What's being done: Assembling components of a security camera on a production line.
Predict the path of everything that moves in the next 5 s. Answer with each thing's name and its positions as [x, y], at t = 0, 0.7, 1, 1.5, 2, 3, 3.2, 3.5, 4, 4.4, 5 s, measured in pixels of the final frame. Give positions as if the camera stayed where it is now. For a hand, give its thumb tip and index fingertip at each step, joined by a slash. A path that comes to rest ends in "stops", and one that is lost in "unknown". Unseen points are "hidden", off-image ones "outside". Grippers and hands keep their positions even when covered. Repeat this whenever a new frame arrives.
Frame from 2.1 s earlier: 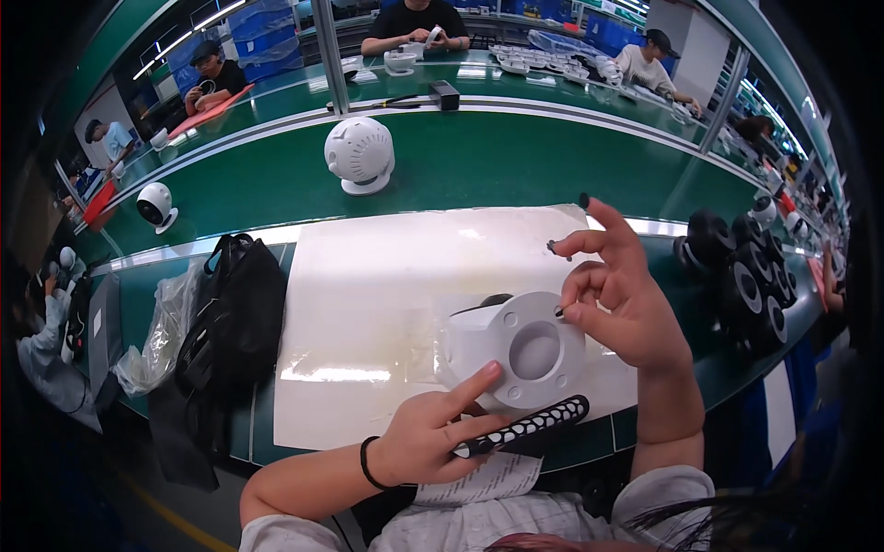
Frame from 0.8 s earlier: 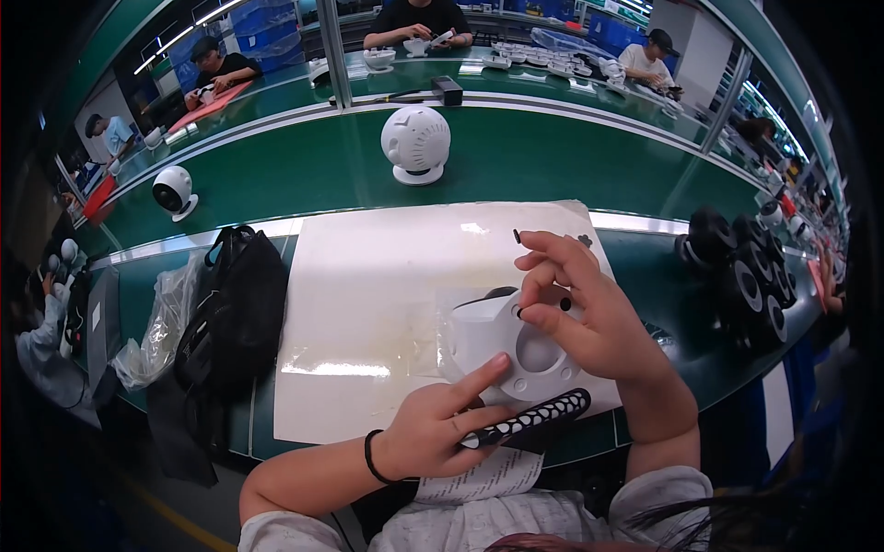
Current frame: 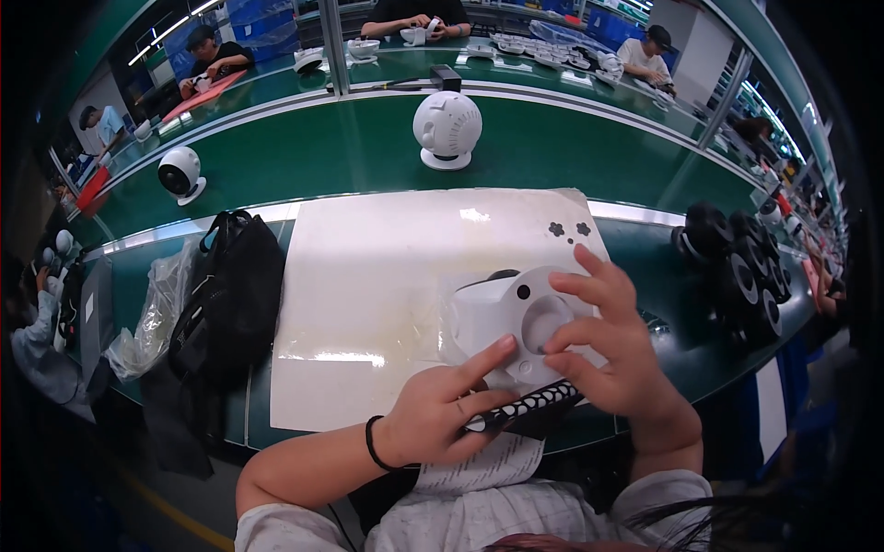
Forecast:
white dome camera: [508, 323] [524, 323] [526, 327] [531, 318] [544, 318] [540, 306] [543, 304] [545, 310] [550, 307] [554, 311] [572, 300]
black adhesive pad sheet: [517, 421] [508, 414] [514, 414] [516, 409] [520, 413] [518, 413] [520, 411] [522, 410] [512, 404] [530, 407] [534, 404]
small black rubber pad: [526, 284] [523, 367] stops
left hand: [488, 421]/[510, 398] [492, 408]/[499, 388] [493, 405]/[499, 386] [492, 403]/[500, 384] [495, 397]/[507, 383] stops
right hand: [552, 361]/[553, 353] [532, 411]/[538, 375] [545, 396]/[538, 364] [542, 391]/[535, 365] [543, 354]/[544, 284] [551, 361]/[553, 281] [551, 360]/[550, 279] [537, 393]/[552, 352] [529, 420]/[532, 404] [583, 362]/[591, 331] [583, 312]/[566, 287]

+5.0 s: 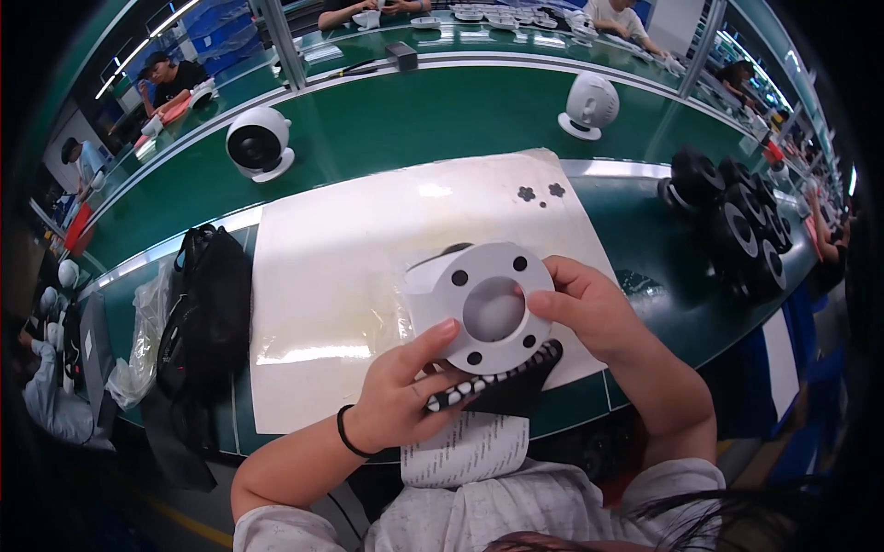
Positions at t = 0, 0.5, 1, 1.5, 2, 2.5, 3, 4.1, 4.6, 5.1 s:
white dome camera: [479, 304] [438, 60] [529, 116] stops
white dome camera: [590, 105] [590, 105] [617, 108] [617, 120] [475, 279] [451, 289] stops
black adhesive pad sheet: [497, 396] [491, 387] [485, 396] [479, 395] [481, 423] [441, 388] [437, 389] [419, 387] [390, 394] [422, 410]
small black rubber pad: hidden hidden hidden hidden hidden hidden hidden hidden [420, 335] [424, 218]
small black rubber pad: hidden hidden hidden hidden hidden hidden hidden hidden [473, 281] [450, 196]
left hand: [459, 390]/[464, 377] [462, 380]/[457, 358] [447, 390]/[440, 373] [447, 386]/[445, 370] [438, 422]/[453, 406] [403, 383]/[397, 361] [407, 377]/[394, 366] [383, 378]/[373, 374] [369, 382]/[359, 377] [396, 407]/[390, 397]
right hand: [539, 295]/[522, 265] [474, 135]/[479, 132] [578, 136]/[594, 128] [599, 143]/[604, 134] [512, 242]/[500, 232] [504, 405]/[508, 339] [498, 366]/[500, 296] [497, 374]/[506, 377] [457, 383]/[455, 387] [453, 291]/[454, 280]

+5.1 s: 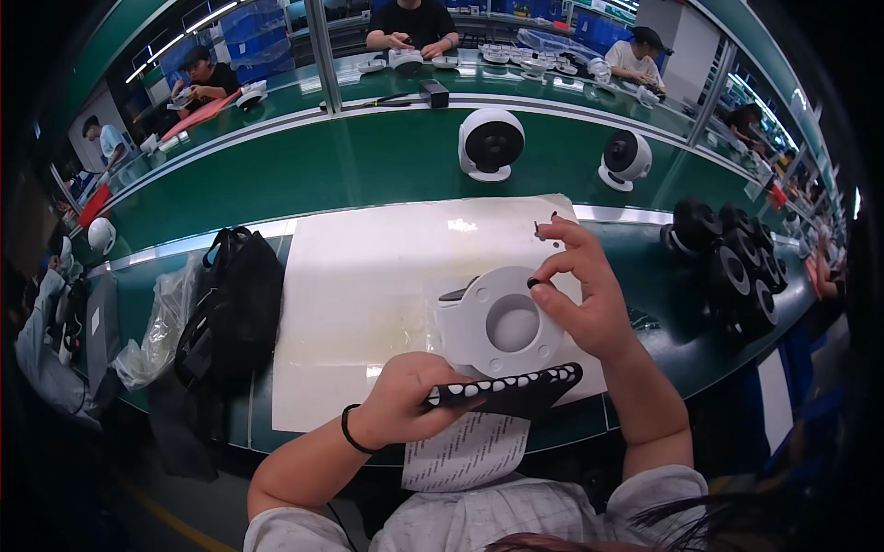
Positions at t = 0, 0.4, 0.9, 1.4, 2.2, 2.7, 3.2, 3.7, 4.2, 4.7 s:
black adhesive pad sheet: [500, 403] [494, 402] [491, 403] [481, 402] [468, 406] [463, 405] [451, 410] [462, 406] stops
small black rubber pad: [533, 283] [526, 283] hidden hidden [483, 278] stops
small black rubber pad: [536, 229] [538, 251] [502, 276] [468, 291] [433, 289] stops
small black rubber pad: [554, 215] [566, 226] [497, 232] [463, 242] [459, 365] [444, 363] stops
left hand: [474, 403]/[471, 391] [472, 399]/[470, 383] [467, 402]/[467, 383] [460, 399]/[468, 380] [446, 398]/[459, 378] [450, 397]/[451, 380] [450, 404]/[443, 392] [445, 401]/[429, 391] [442, 398]/[431, 389] [439, 398]/[429, 384]
right hand: [540, 295]/[542, 285] [533, 323]/[541, 287] [518, 290]/[504, 246] [479, 313]/[471, 266] [494, 367]/[454, 327] [488, 401]/[474, 373] [476, 408]/[475, 407] [518, 354]/[520, 348] [514, 372]/[521, 368] [513, 361]/[520, 358]

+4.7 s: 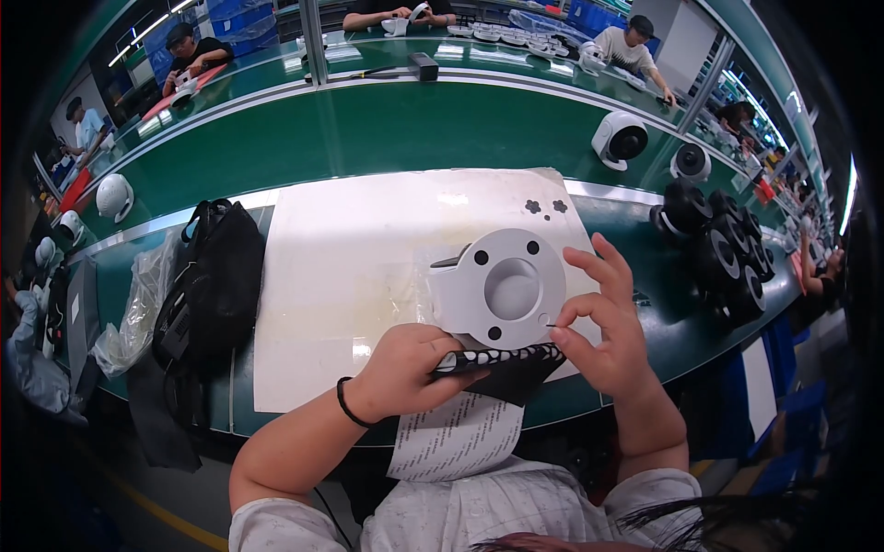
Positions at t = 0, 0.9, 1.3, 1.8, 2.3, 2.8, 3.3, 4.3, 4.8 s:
white dome camera: [499, 287] [499, 287] [510, 251] [516, 124] [518, 116] stops
black adhesive pad sheet: [497, 381] [493, 380] [490, 380] [488, 380] [428, 287] stops
small black rubber pad: [532, 247] [532, 247] [539, 202] hidden hidden hidden hidden hidden hidden
small black rubber pad: [481, 257] [481, 257] [487, 222] hidden hidden hidden hidden hidden hidden
small black rubber pad: [495, 333] [495, 333] [517, 299] hidden hidden hidden hidden hidden hidden
right hand: [557, 334]/[565, 330] [558, 327]/[566, 278] [552, 263]/[544, 223] [501, 168]/[503, 161] [437, 373]/[401, 316] [445, 381]/[435, 341] [450, 378]/[445, 353] [457, 366]/[458, 355] [457, 369]/[458, 356]

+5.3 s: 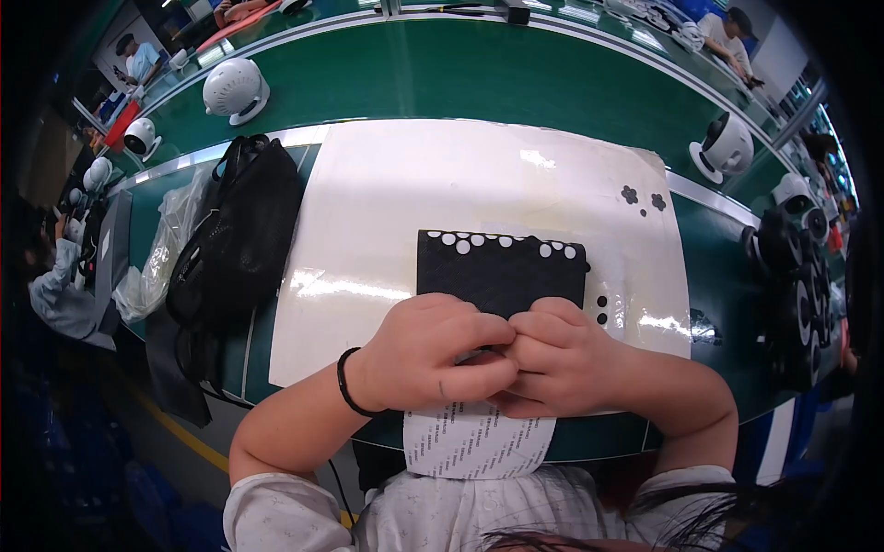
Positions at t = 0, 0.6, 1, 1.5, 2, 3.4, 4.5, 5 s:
left hand: [499, 368]/[507, 347] [503, 365]/[511, 346] [510, 365]/[508, 338] [506, 367]/[515, 344] [499, 363]/[525, 351] [500, 359]/[509, 350] stops

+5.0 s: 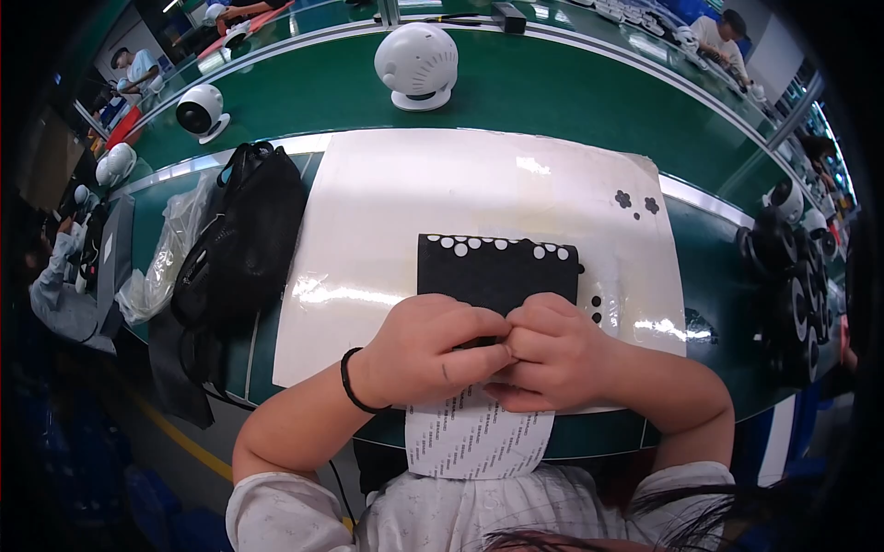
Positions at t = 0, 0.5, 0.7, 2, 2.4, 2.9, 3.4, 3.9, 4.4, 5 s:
white dome camera: [417, 65] [417, 65] [417, 65] [417, 65] [540, 68] [616, 193] [589, 336] stops
black adhesive pad sheet: [497, 293] [497, 293] [486, 308] [500, 311] [496, 321] [544, 421] [547, 440] [540, 435] [525, 435] [507, 428]
left hand: [503, 361]/[507, 348] [452, 257]/[432, 201] [466, 287]/[453, 226] [479, 276]/[467, 258] [481, 288]/[472, 270] [489, 405]/[515, 388] [491, 406]/[494, 400] [482, 388]/[484, 384] [487, 387]/[475, 369] [504, 397]/[494, 373]
right hand: [500, 385]/[510, 367] [496, 383]/[497, 369] [503, 369]/[507, 353] [539, 156]/[532, 141] [502, 122]/[523, 97] [652, 142]/[643, 148] [645, 306]/[654, 256] [606, 420]/[613, 412] [590, 410]/[588, 397] [540, 450]/[521, 463]

